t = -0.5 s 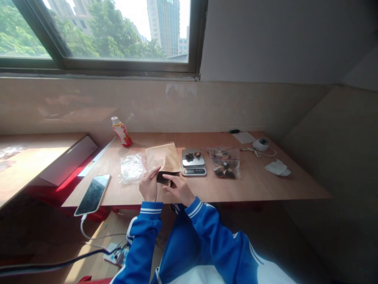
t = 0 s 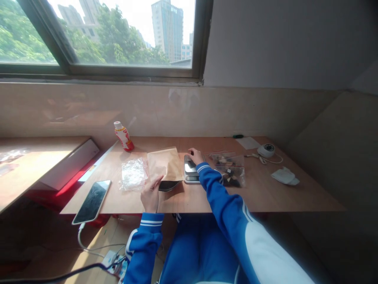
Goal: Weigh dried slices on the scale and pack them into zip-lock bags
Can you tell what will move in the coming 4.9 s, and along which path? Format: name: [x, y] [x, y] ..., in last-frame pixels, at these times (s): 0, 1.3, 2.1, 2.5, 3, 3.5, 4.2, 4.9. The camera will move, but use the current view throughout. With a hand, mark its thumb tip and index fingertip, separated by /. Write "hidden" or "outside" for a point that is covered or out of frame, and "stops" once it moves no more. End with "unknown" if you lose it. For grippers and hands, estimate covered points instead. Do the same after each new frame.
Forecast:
round brown dried slice: hidden hidden [177, 187] [201, 164] [203, 165] stops

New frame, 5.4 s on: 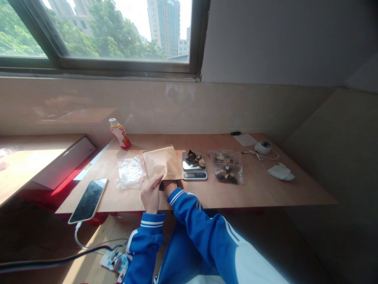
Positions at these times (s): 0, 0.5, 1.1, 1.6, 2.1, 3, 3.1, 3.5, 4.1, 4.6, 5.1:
round brown dried slice: [201, 163] [201, 163] [201, 163] [201, 163] [201, 163] [201, 163] [201, 163] [202, 162] [208, 165] [209, 166] hidden
pale tan dried slice: hidden hidden [175, 183] [190, 166] stops

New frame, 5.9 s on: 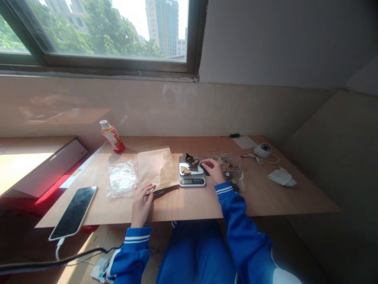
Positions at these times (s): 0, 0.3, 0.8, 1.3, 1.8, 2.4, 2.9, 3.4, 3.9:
round brown dried slice: hidden hidden hidden [208, 172] [207, 171] [198, 165] [199, 168] stops
dark brown dried slice: [193, 167] [193, 167] [195, 169] [207, 183] [208, 188] stops
left hand: [153, 193]/[155, 187] [153, 193]/[156, 187] [153, 193]/[157, 188] [154, 193]/[157, 188] [154, 193]/[157, 188] [154, 194]/[157, 189] [137, 191]/[140, 184] [137, 178]/[135, 175] [128, 178]/[127, 174]
right hand: [203, 163]/[202, 163] [200, 163]/[200, 164] [194, 169]/[193, 169] [207, 184]/[206, 185] [208, 172]/[204, 169] [197, 165]/[193, 163] [216, 182]/[211, 180] [219, 201]/[215, 199] [180, 196]/[176, 185]

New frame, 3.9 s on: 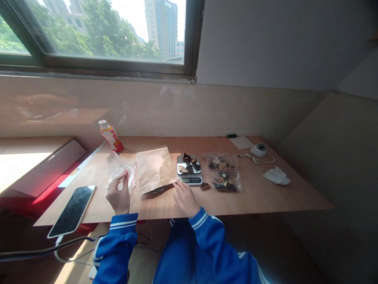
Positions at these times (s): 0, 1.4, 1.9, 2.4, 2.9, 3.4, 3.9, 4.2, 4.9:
clear zip-lock bag with red seal: [120, 170] [172, 181] [171, 177] [172, 178] [171, 181] stops
pale tan dried slice: [183, 170] [183, 170] [183, 170] [183, 170] [183, 170] [177, 176] hidden hidden hidden
left hand: [127, 177]/[126, 174] [164, 190]/[163, 188] [167, 179]/[164, 176] [167, 180]/[164, 177] [166, 182]/[163, 180] stops
right hand: [177, 195]/[174, 184] [184, 185]/[180, 189] [198, 171]/[196, 164] [194, 163]/[194, 161] [191, 172]/[187, 169] [185, 165]/[180, 161] [180, 171]/[180, 164] [182, 167]/[181, 163] [167, 165]/[167, 159]

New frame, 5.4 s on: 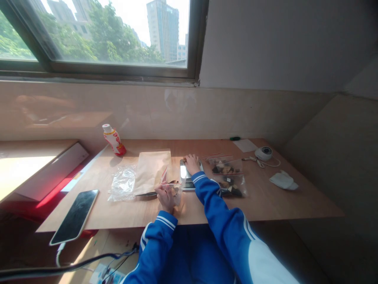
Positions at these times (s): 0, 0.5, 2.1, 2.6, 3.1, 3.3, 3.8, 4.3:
clear zip-lock bag with red seal: [173, 188] [171, 188] [174, 195] [182, 196] [192, 197] [195, 200] [199, 203] [203, 205]
dark brown dried slice: hidden hidden [209, 193] [200, 188] hidden hidden hidden hidden
left hand: [166, 184]/[164, 186] [166, 184]/[163, 184] [162, 195]/[161, 197] unknown
right hand: [186, 161]/[183, 159] [181, 165]/[178, 160] [211, 195]/[207, 192] [204, 197]/[200, 186] [209, 195]/[203, 184] [215, 192]/[210, 189] [222, 191]/[214, 189] [227, 192]/[222, 193]

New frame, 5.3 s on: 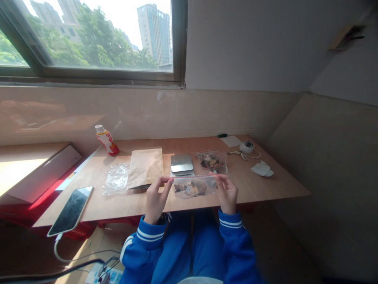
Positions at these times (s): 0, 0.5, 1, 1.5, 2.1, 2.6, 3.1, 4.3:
right hand: [216, 177]/[214, 177] [203, 174]/[200, 174] [202, 177]/[200, 177] [205, 176]/[203, 176] [199, 179]/[198, 178] [198, 178]/[196, 177] [198, 179]/[197, 178] [200, 180]/[199, 179]

